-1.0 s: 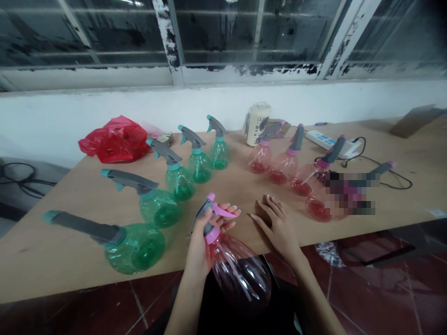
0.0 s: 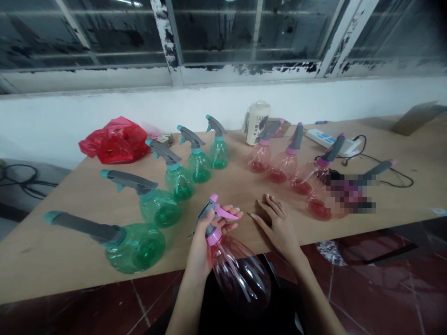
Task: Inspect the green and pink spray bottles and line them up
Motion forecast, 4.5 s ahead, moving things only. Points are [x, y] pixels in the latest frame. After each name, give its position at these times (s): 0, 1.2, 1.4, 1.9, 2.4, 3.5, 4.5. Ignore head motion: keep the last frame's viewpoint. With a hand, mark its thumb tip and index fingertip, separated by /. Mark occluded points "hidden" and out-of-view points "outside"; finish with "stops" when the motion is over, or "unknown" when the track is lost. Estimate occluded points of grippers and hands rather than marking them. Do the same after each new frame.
pink spray bottle: [235, 262] [233, 263] [231, 250] [242, 199] [240, 159] [241, 151] [241, 151]
pink spray bottle: [261, 154] [261, 154] [261, 154] [261, 154] [261, 154] [263, 147] [277, 147]
left hand: [215, 208]/[230, 208] [207, 209]/[223, 208] [211, 202]/[222, 199] [262, 207]/[231, 167] [230, 222]/[214, 202] [237, 232]/[229, 215] [235, 235]/[232, 223]
right hand: [254, 217]/[258, 203] [254, 217]/[258, 202] [261, 231]/[254, 210] [235, 222]/[240, 197] [230, 172]/[248, 159] [266, 125]/[273, 117] [294, 126]/[299, 124]

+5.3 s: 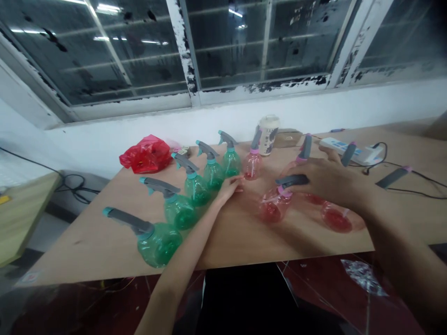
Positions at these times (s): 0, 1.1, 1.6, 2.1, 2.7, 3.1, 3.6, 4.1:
pink spray bottle: [253, 162] [253, 162] [253, 162] [253, 162] [254, 158] [247, 156] [237, 152] [237, 152]
pink spray bottle: [275, 202] [272, 195] [279, 193] [279, 190] [280, 187] [281, 184] [256, 197] [247, 217]
green spray bottle: [156, 241] [140, 230] stops
green spray bottle: [179, 208] [168, 202] stops
green spray bottle: [196, 186] [187, 181] stops
green spray bottle: [213, 172] [201, 166] stops
green spray bottle: [231, 160] [224, 154] [224, 153] [220, 153] [214, 153] stops
left hand: [243, 178]/[244, 177] [232, 172]/[231, 168] [243, 170]/[241, 168] unknown
right hand: [285, 185]/[284, 187] [293, 181]/[285, 182] [284, 180]/[280, 177] [283, 180]/[281, 179] [282, 177]/[283, 181] [278, 177]/[276, 178] [251, 188]/[245, 184] [253, 182]/[242, 171]

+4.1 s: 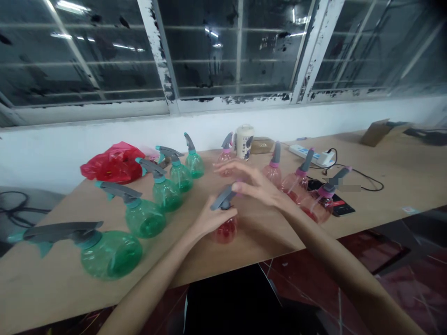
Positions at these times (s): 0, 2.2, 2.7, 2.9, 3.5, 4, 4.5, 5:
pink spray bottle: [225, 221] [210, 221] [216, 215] [216, 213] [214, 217] [220, 229] [221, 232] [216, 219]
left hand: [234, 207]/[240, 193] [220, 204]/[216, 191] [228, 192]/[224, 193] [227, 194]/[224, 186] [211, 187]/[213, 188] [208, 184]/[221, 188] [212, 186]/[222, 192] [203, 181]/[212, 184]
right hand: [230, 187]/[220, 177] [225, 192]/[232, 181] [230, 197]/[233, 187] [231, 198]/[232, 187] [231, 200]/[233, 187] [232, 199]/[233, 187] [233, 199]/[233, 188] [234, 193]/[231, 190]

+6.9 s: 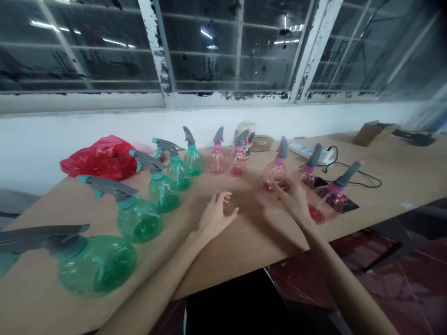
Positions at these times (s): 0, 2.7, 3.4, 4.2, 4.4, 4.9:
pink spray bottle: [275, 172] [220, 220] [219, 235] [219, 237] [219, 238] [218, 243]
left hand: [235, 210]/[232, 197] [208, 181]/[212, 178] [213, 185]/[223, 188] [214, 184]/[224, 189] [214, 184]/[219, 192] [214, 184]/[229, 192]
right hand: [267, 179]/[270, 177] [219, 206]/[212, 207] [234, 181]/[235, 192] [243, 175]/[241, 186] stops

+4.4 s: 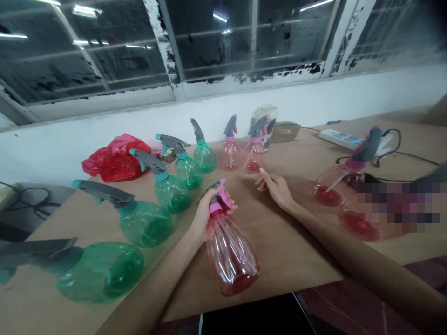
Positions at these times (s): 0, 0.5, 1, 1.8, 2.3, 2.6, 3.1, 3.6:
pink spray bottle: [230, 248] [229, 253] [231, 254] [232, 253] [231, 257] [230, 250] [228, 254] [225, 241]
left hand: [223, 185]/[230, 195] [223, 185]/[241, 194] [226, 188]/[235, 198] [222, 186]/[241, 196] [224, 186]/[243, 198] [220, 185]/[238, 194] [220, 181]/[236, 194] [212, 179]/[230, 186]

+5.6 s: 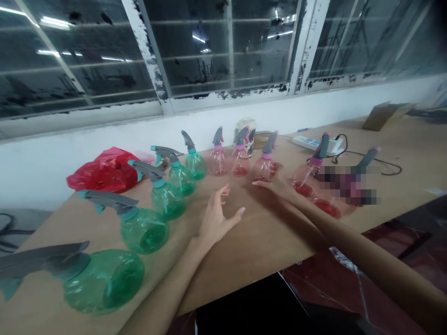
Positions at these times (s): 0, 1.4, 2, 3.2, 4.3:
pink spray bottle: [308, 174] [308, 174] [241, 203] [233, 208] [217, 216]
left hand: [241, 210]/[229, 187] [238, 207]/[234, 196] [254, 218]/[236, 191] [244, 209]/[232, 194] [209, 182]/[207, 178]

